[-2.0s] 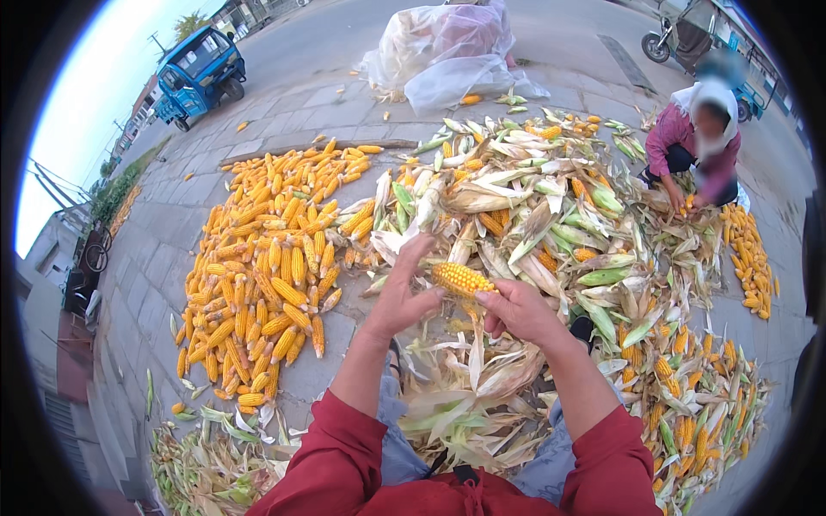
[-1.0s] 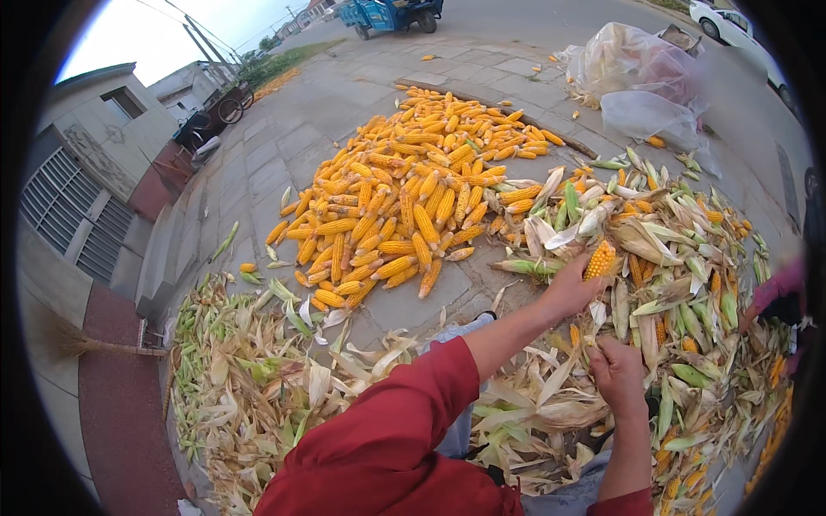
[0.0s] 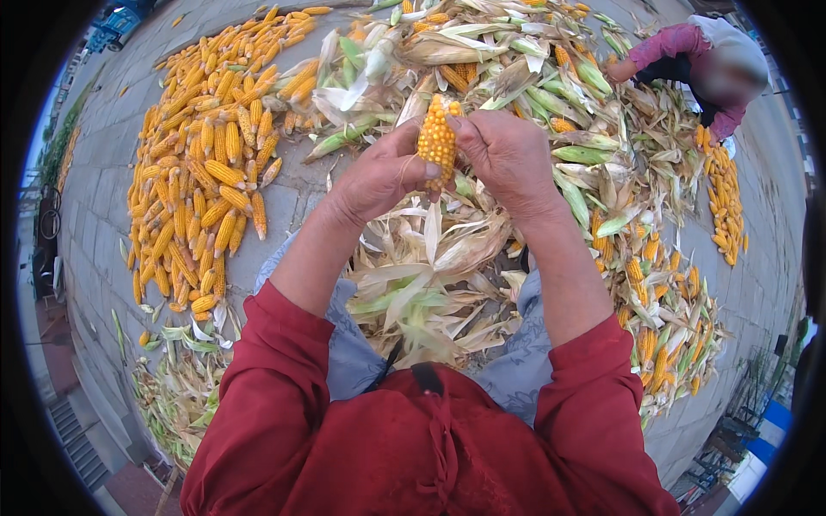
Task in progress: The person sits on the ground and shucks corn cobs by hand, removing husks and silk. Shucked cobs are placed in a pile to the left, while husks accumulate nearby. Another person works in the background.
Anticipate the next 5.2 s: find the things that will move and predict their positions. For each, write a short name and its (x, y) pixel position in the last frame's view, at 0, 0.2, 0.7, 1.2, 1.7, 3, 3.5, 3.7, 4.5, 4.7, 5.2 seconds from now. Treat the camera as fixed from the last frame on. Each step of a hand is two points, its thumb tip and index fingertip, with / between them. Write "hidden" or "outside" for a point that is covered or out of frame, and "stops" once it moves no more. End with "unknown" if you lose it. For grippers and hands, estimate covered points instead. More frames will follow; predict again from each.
short shucked yellow corn cob: (438, 139) (429, 122) (432, 126) (394, 106) (403, 129) hidden hidden hidden hidden hidden hidden
small yellow corn cob with stalk: hidden hidden hidden hidden hidden (435, 177) (435, 177) (435, 177) (425, 185) (423, 188) (484, 252)
tiny stunted corn cob: (423, 174) (423, 174) (423, 174) (423, 174) (423, 174) (423, 174) (423, 174) (423, 175) (424, 177) (425, 178) (479, 217)
heap of loose corn husks: (430, 277) (430, 277) (430, 277) (430, 277) (430, 277) (381, 356) (450, 291) stops
left hand: (438, 169)/(454, 131) (435, 155)/(437, 119) (437, 157)/(424, 108) (372, 106)/(392, 92) (376, 114)/(378, 108) (382, 389)/(382, 387) (471, 275)/(465, 265) (477, 269)/(472, 263) (427, 183)/(419, 181) (419, 197)/(420, 193) (476, 258)/(483, 258)
right hand: (449, 126)/(467, 134) (438, 153)/(455, 165) (430, 137)/(452, 147) (420, 215)/(430, 195) (443, 147)/(447, 158) (537, 273)/(534, 277) (505, 302)/(504, 308) (504, 302)/(503, 308) (507, 309)/(505, 313) (503, 307)/(502, 310) (488, 286)/(489, 259)

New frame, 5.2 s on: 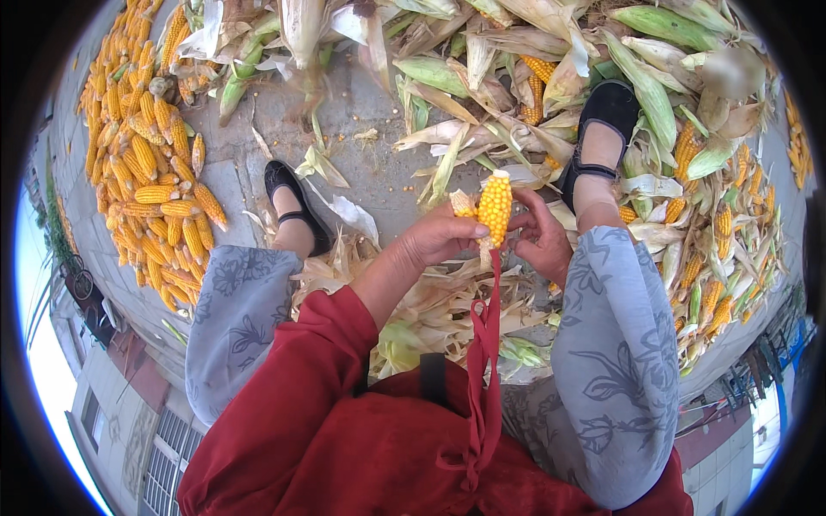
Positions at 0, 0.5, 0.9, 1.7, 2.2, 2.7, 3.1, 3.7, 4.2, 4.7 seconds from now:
small yellow corn cob with stalk: (494, 210) (502, 192) (309, 131) hidden hidden hidden hidden hidden hidden hidden
tiny stunted corn cob: (462, 204) (471, 199) (282, 160) hidden hidden hidden hidden hidden hidden hidden
slender shucked corn cob: (533, 101) (533, 101) (533, 101) (503, 132) (480, 156) (532, 229) (526, 251) (530, 267) (519, 237) (468, 223)
thick shucked corn cob: (541, 68) (541, 68) (541, 68) (541, 68) (541, 68) (541, 68) (541, 68) (489, 118) (480, 198) (459, 261)
left hand: (481, 226)/(497, 205) (498, 212)/(509, 197) (298, 156)/(302, 137) (528, 111)/(515, 73) (461, 187)/(470, 155) (440, 257)/(457, 227) (526, 76)/(518, 70) (465, 92)/(469, 87) (482, 227)/(477, 191) (427, 288)/(450, 247)
right hand: (510, 243)/(510, 194) (501, 245)/(491, 222) (505, 287)/(506, 270) (527, 270)/(531, 254) (513, 255)/(514, 237) (530, 232)/(530, 217) (514, 265)/(524, 234) (521, 265)/(523, 249) (515, 231)/(511, 224) (493, 246)/(485, 237)

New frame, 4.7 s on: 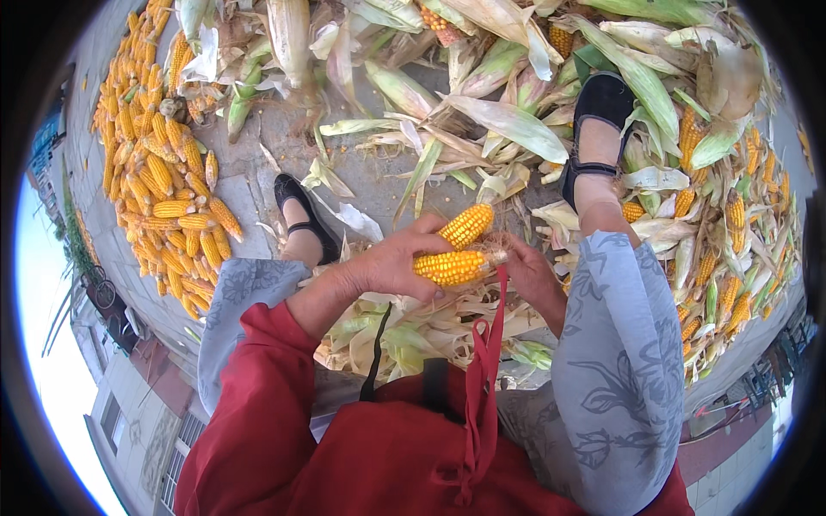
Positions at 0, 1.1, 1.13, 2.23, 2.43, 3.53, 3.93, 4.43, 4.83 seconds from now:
large corn ear with green-tan husk: (401, 90) (407, 111) (401, 111) (167, 164) (179, 114) (183, 145) (140, 255) (214, 254) (219, 264)
left hand: (425, 294)/(447, 253) (396, 132)/(402, 103) (389, 138)/(391, 109) (223, 407)/(147, 282) (206, 375)/(122, 278) (127, 373)/(96, 268) (75, 284)/(79, 241) (137, 469)/(64, 275) (212, 511)/(66, 317)
right hand: (494, 250)/(486, 241) (534, 257)/(534, 253) (537, 257)/(537, 253) unknown

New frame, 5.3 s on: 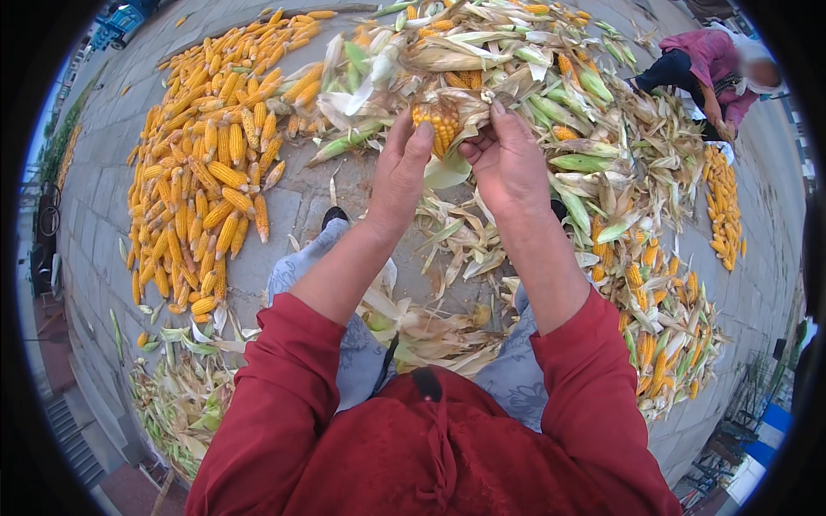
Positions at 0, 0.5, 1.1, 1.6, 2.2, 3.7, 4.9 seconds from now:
large corn ear with green-tan husk: (438, 129) (397, 132) (377, 135) (407, 154) (399, 143) (382, 128) (487, 174)
left hand: (436, 128)/(428, 107) (368, 106)/(403, 107) (393, 107)/(382, 91) (398, 116)/(414, 103) (391, 113)/(383, 93) (405, 127)/(388, 95) (488, 246)/(496, 214)
right hand: (497, 104)/(487, 105) (442, 159)/(423, 148) (413, 190)/(413, 199) (483, 99)/(463, 114) (421, 156)/(444, 117) (407, 323)/(386, 281) (510, 126)/(484, 112)

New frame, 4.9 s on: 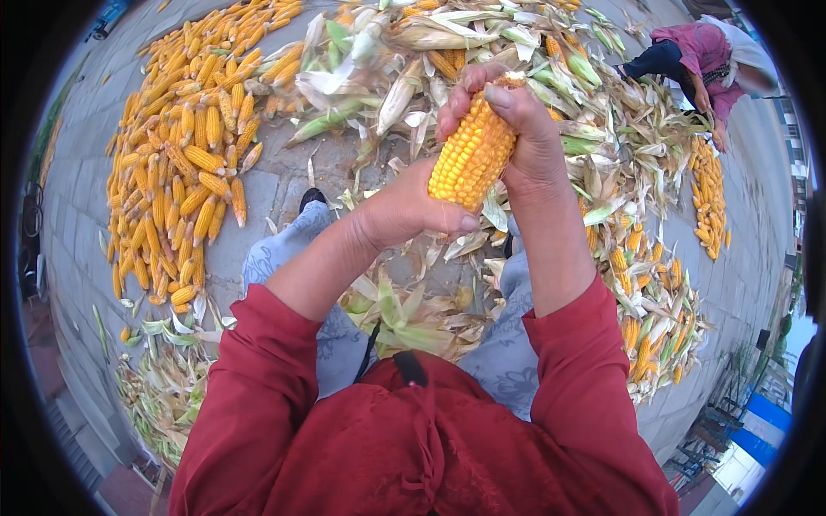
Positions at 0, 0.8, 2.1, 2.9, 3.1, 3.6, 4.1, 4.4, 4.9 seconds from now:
large corn ear with green-tan husk: (475, 148) (461, 124) (396, 80) (342, 84) (272, 82) (125, 141) hidden hidden hidden
left hand: (474, 224)/(482, 192) (453, 201)/(466, 174) (376, 85)/(398, 91) (335, 85)/(360, 65) (278, 68)/(291, 63) (134, 128)/(151, 131) (431, 223)/(435, 214) (441, 216)/(447, 208) (410, 254)/(403, 247)
right hand: (502, 97)/(473, 84) (506, 63)/(471, 61) (429, 183)/(432, 182) (412, 149)/(405, 160) (406, 249)/(401, 246) (423, 211)/(427, 195) (525, 195)/(531, 163) (552, 220)/(557, 185) (518, 224)/(525, 184)

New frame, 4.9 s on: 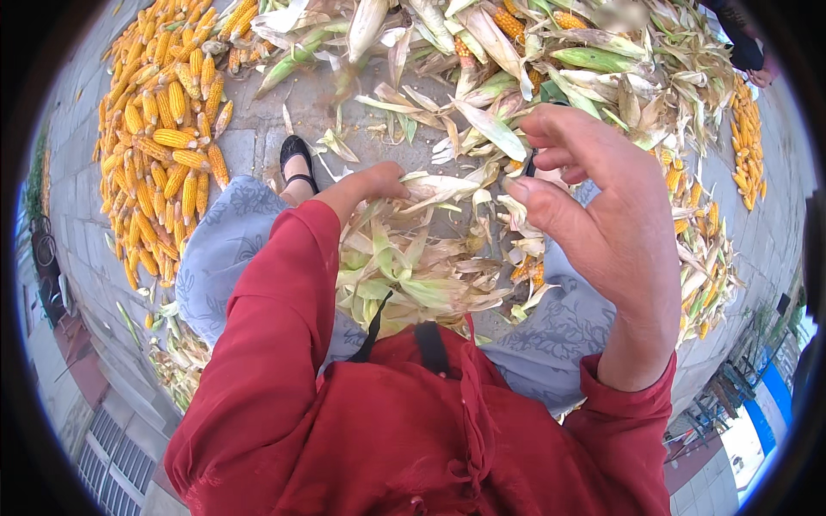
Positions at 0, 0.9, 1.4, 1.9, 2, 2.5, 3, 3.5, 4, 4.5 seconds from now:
corn ear with dry brown husk: (436, 188) outside (292, 55) (259, 53) (272, 45) (230, 103) (257, 59) (345, 32) (442, 49) (425, 55)
left hand: (405, 196)/(398, 187) (329, 132)/(321, 60) (324, 52)/(338, 38) (285, 59)/(308, 31) (280, 56)/(295, 25) (191, 40)/(213, 30) (204, 28)/(218, 6) (264, 54)/(282, 25) (324, 265)/(367, 256) (340, 84)/(363, 10)
right hand: (518, 198)/(530, 124) (355, 84)/(406, 7) (332, 45)/(353, 10) (319, 57)/(320, 35) (316, 60)/(319, 39) (318, 300)/(325, 286) (281, 152)/(324, 107) (287, 56)/(326, 27) outside outside

